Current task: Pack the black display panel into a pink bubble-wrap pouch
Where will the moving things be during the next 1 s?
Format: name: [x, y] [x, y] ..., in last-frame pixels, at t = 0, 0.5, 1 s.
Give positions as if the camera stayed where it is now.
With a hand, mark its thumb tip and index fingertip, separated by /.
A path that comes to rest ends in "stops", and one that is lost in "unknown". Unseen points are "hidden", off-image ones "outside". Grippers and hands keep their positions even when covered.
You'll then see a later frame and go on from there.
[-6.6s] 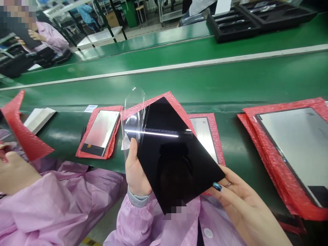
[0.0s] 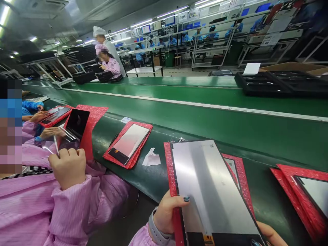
black display panel: [211, 195] [218, 202] [225, 209]
pink bubble-wrap pouch: [173, 188] [212, 210] [260, 198]
left hand: [188, 201]/[193, 189] [208, 195]/[217, 201] [212, 223]/[218, 201]

